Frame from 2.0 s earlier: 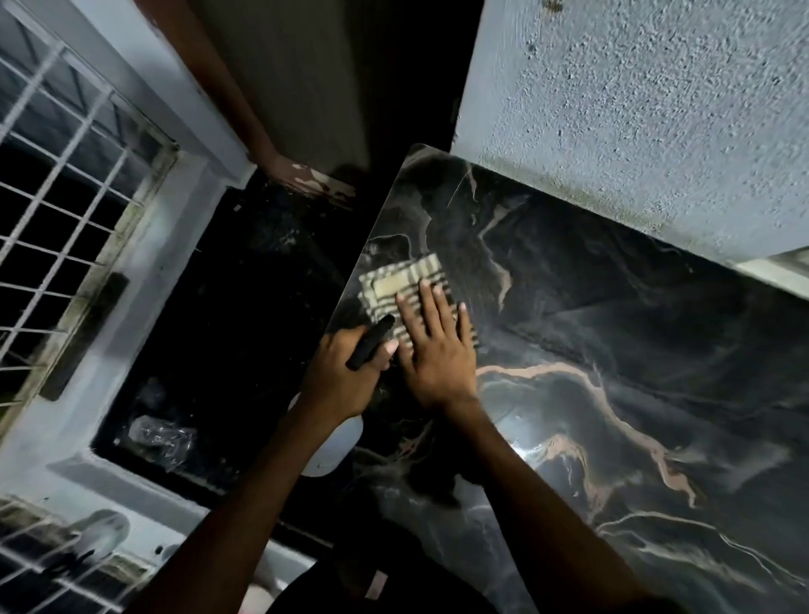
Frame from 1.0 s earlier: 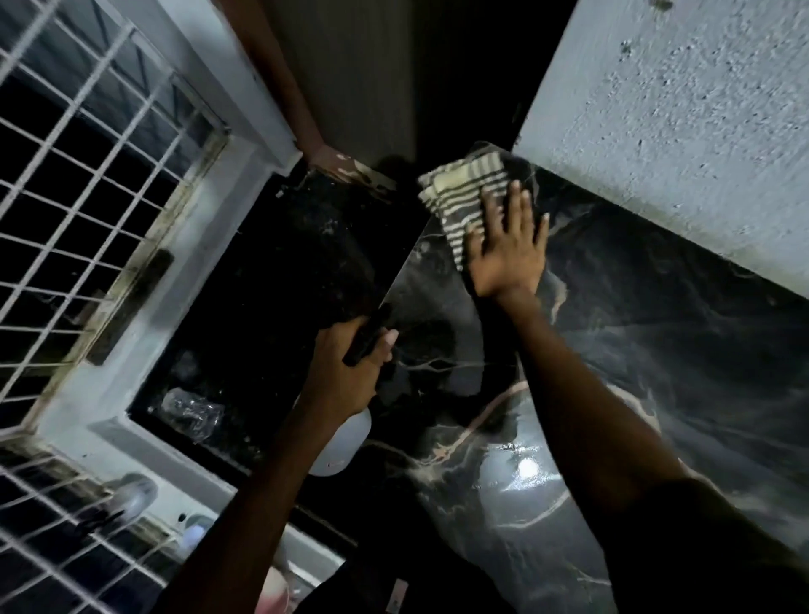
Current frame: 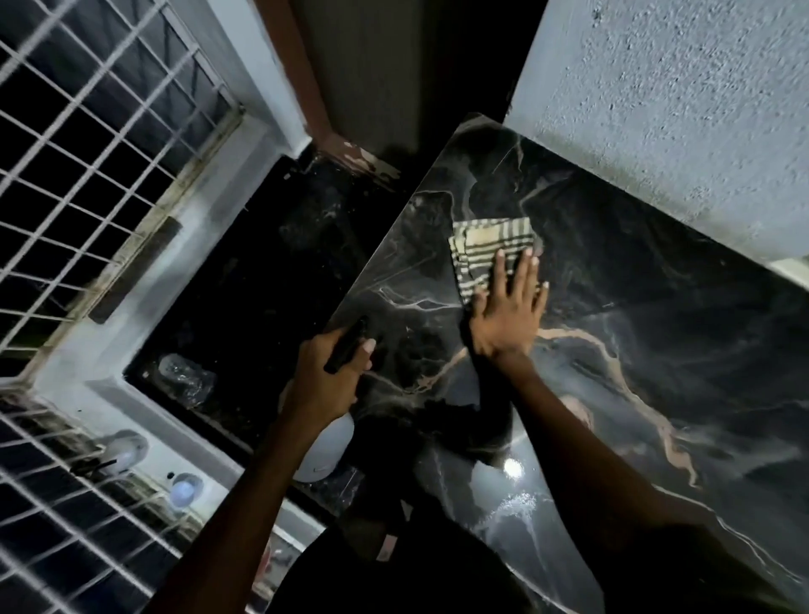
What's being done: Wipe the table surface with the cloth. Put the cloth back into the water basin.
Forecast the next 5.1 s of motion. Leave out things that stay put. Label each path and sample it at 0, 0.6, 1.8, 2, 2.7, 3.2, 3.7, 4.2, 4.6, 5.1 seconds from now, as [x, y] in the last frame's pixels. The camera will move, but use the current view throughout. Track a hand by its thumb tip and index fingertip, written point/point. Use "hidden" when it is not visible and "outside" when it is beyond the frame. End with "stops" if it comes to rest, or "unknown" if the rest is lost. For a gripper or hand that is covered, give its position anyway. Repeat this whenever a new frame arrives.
checkered cloth: [492, 251] [393, 437] [549, 571] outside outside outside outside outside outside outside
white spray bottle with black nozzle: [324, 433] [321, 516] outside outside outside outside outside outside outside outside
left hand: [369, 340]/[371, 352] [360, 417]/[363, 403] [449, 605]/[435, 611] outside outside outside outside outside outside outside
right hand: [481, 290]/[505, 256] [413, 487]/[411, 439] outside outside outside outside outside outside outside outside

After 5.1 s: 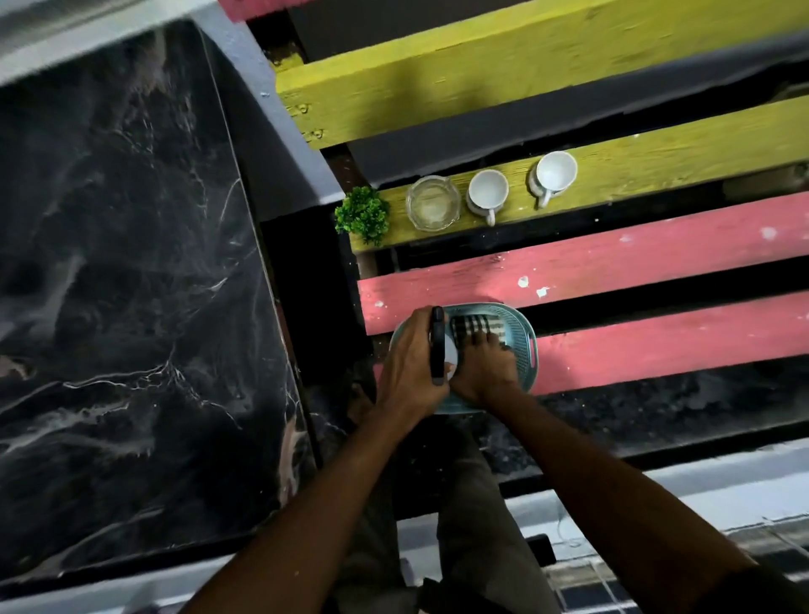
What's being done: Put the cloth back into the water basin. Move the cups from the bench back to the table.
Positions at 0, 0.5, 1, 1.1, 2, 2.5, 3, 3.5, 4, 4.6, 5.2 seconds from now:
checkered cloth: [478, 332] [470, 338] [469, 338] [470, 338] [480, 350] [480, 350] [480, 350] [480, 350] [480, 350] hidden hidden
white cup: [488, 192] [488, 192] [488, 192] [488, 192] [488, 192] [486, 191] [495, 202] [397, 284] outside outside outside
white cup: [554, 173] [554, 173] [554, 173] [554, 173] [554, 173] [553, 176] [554, 211] [488, 275] outside outside outside
left hand: [450, 367]/[442, 319] [437, 369]/[427, 318] [427, 366]/[420, 321] [421, 372]/[414, 321] [490, 238]/[481, 233] [495, 214]/[498, 222] [484, 233]/[499, 236] [392, 331]/[409, 353] outside outside outside
right hand: [449, 370]/[468, 347] [470, 366]/[476, 330] [469, 369]/[477, 324] [471, 361]/[474, 327] [533, 197]/[549, 204] [540, 209]/[535, 206] [543, 249]/[540, 247] [473, 329]/[479, 373] outside outside outside

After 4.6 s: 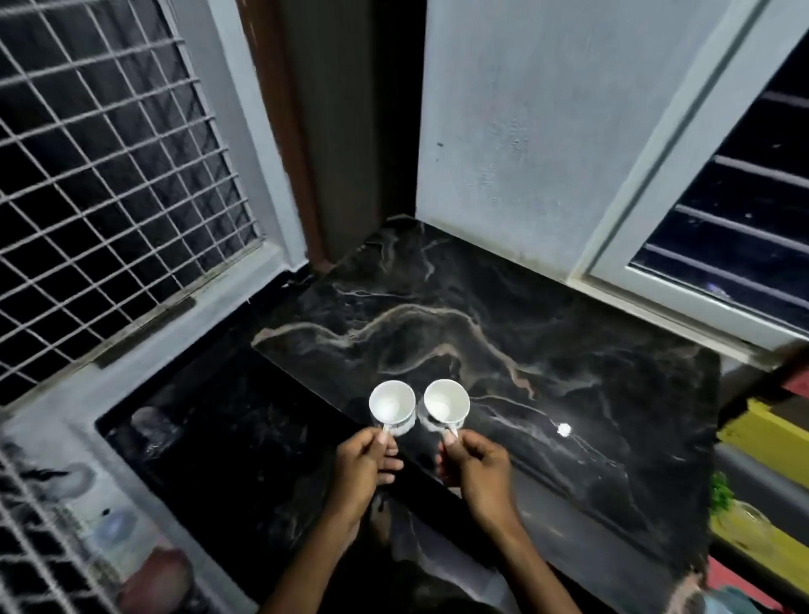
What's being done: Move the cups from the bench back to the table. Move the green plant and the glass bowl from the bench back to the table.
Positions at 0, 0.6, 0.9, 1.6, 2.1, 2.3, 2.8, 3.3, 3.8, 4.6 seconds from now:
white cup: [393, 405] [333, 286] [337, 267] [385, 225] [402, 215] [404, 219] stops
white cup: [445, 404] [385, 284] [382, 271] [419, 238] [436, 235] stops
left hand: [383, 435]/[396, 448] [324, 309]/[331, 312] [324, 282]/[328, 288] [374, 235]/[377, 238] [393, 224]/[397, 226] [394, 226]/[398, 231] [393, 230]/[398, 234] [379, 261]/[386, 257] [411, 313]/[427, 299] [646, 557]/[664, 536]
right hand: [442, 436]/[438, 455] [383, 313]/[374, 318] [375, 292]/[366, 302] [408, 251]/[399, 256] [426, 249]/[417, 248] [429, 249]/[421, 254] [429, 244]/[423, 246] [406, 267]/[410, 265] [416, 315]/[430, 319] [658, 556]/[665, 548]

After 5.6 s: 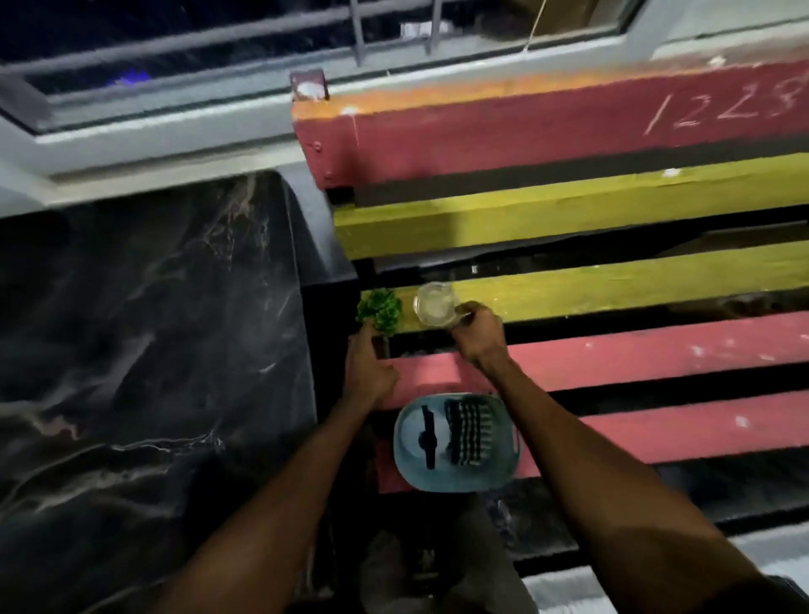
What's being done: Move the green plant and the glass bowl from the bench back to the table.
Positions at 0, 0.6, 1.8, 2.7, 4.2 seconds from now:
small green plant: [379, 310] [379, 306] [377, 353] outside outside
clear glass bowl: [436, 304] [435, 304] [436, 341] [102, 494] [153, 227]
left hand: [394, 377]/[373, 322] [408, 330]/[361, 306] [397, 374]/[371, 344] [7, 576]/outside outside
right hand: [451, 332]/[453, 320] [450, 312]/[464, 307] [457, 358]/[462, 355] [138, 508]/[133, 517] [187, 247]/[192, 246]

